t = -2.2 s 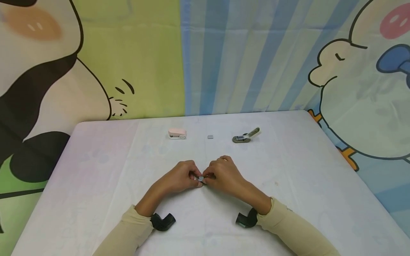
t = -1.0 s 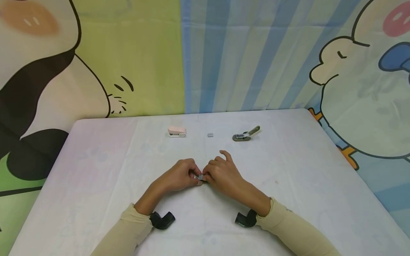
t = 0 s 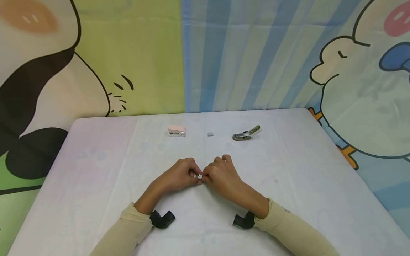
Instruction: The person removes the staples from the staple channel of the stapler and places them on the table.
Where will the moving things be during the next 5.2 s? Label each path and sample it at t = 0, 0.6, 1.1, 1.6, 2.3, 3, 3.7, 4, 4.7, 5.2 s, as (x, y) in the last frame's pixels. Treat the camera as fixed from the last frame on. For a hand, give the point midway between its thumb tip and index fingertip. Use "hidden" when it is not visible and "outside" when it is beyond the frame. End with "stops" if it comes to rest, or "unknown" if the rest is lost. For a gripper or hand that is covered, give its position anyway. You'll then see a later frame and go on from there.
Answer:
white and olive stapler: (200, 178) (199, 177) (199, 177) (201, 178) (203, 178) (210, 177) stops
small silver staple strip: (200, 176) (199, 176) (199, 176) (200, 176) (201, 175) (207, 164) (215, 140) (211, 141) stops
right hand: (202, 179) (200, 178) (200, 176) (202, 177) (203, 176) (207, 164) (215, 140) (211, 140) stops

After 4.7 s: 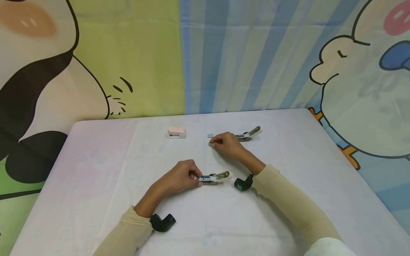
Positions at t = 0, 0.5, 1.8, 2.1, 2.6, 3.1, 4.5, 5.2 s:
white and olive stapler: (213, 178) (213, 178) (213, 178) (214, 179) (216, 177) (227, 161) (249, 148) (249, 148)
left hand: (199, 182) (200, 182) (200, 182) (200, 182) (201, 182) (214, 165) (232, 146) (182, 126)
right hand: (210, 144) (210, 143) (212, 152) (221, 170) (228, 173) (240, 155) (254, 131) (207, 122)

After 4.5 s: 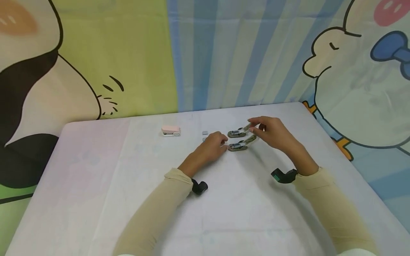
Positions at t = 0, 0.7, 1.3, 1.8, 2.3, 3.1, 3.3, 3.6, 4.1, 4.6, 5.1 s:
pink stapler: (170, 131) (170, 131) (171, 130) (171, 132) (177, 134) (195, 152) (200, 157) (203, 165) (206, 170) stops
left hand: (227, 143) (176, 124) (164, 131) (165, 134) (171, 137) (188, 155) (192, 161) (195, 168) (197, 173) stops
right hand: (248, 126) (200, 120) (174, 131) (175, 132) (182, 135) (200, 155) (205, 160) (208, 167) (210, 172) (209, 174) (195, 174)

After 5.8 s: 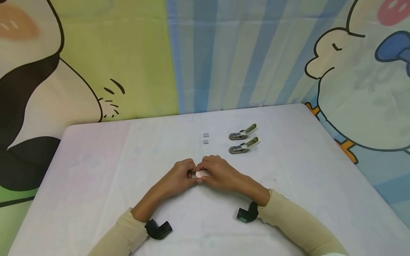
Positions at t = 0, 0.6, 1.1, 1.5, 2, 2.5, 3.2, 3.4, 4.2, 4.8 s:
pink stapler: (202, 175) (206, 174) (210, 174) (210, 175) (205, 177) (201, 178) (201, 177) (200, 177) (201, 177) (211, 175)
small silver staple strip: hidden (200, 176) (200, 176) (200, 176) (200, 176) (200, 176) (200, 175) (199, 176) (201, 175) (212, 150)
right hand: (195, 177) (205, 172) (219, 170) (222, 171) (202, 179) (203, 179) (200, 177) (200, 177) (200, 176) (212, 150)

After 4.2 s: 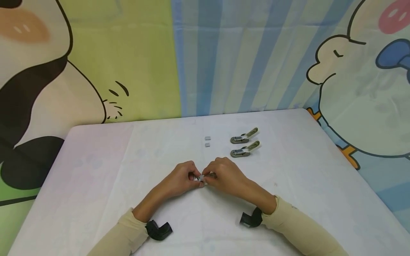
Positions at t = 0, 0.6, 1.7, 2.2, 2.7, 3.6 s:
pink stapler: (202, 179) (213, 177) (212, 178) (212, 178) (212, 178) (226, 174)
small silver staple strip: (202, 177) (213, 152) (208, 153) stops
left hand: (201, 183) (200, 183) (200, 183) (200, 183) (200, 183) (215, 179)
right hand: (202, 178) (214, 153) (209, 154) (209, 155) (221, 175) (237, 170)

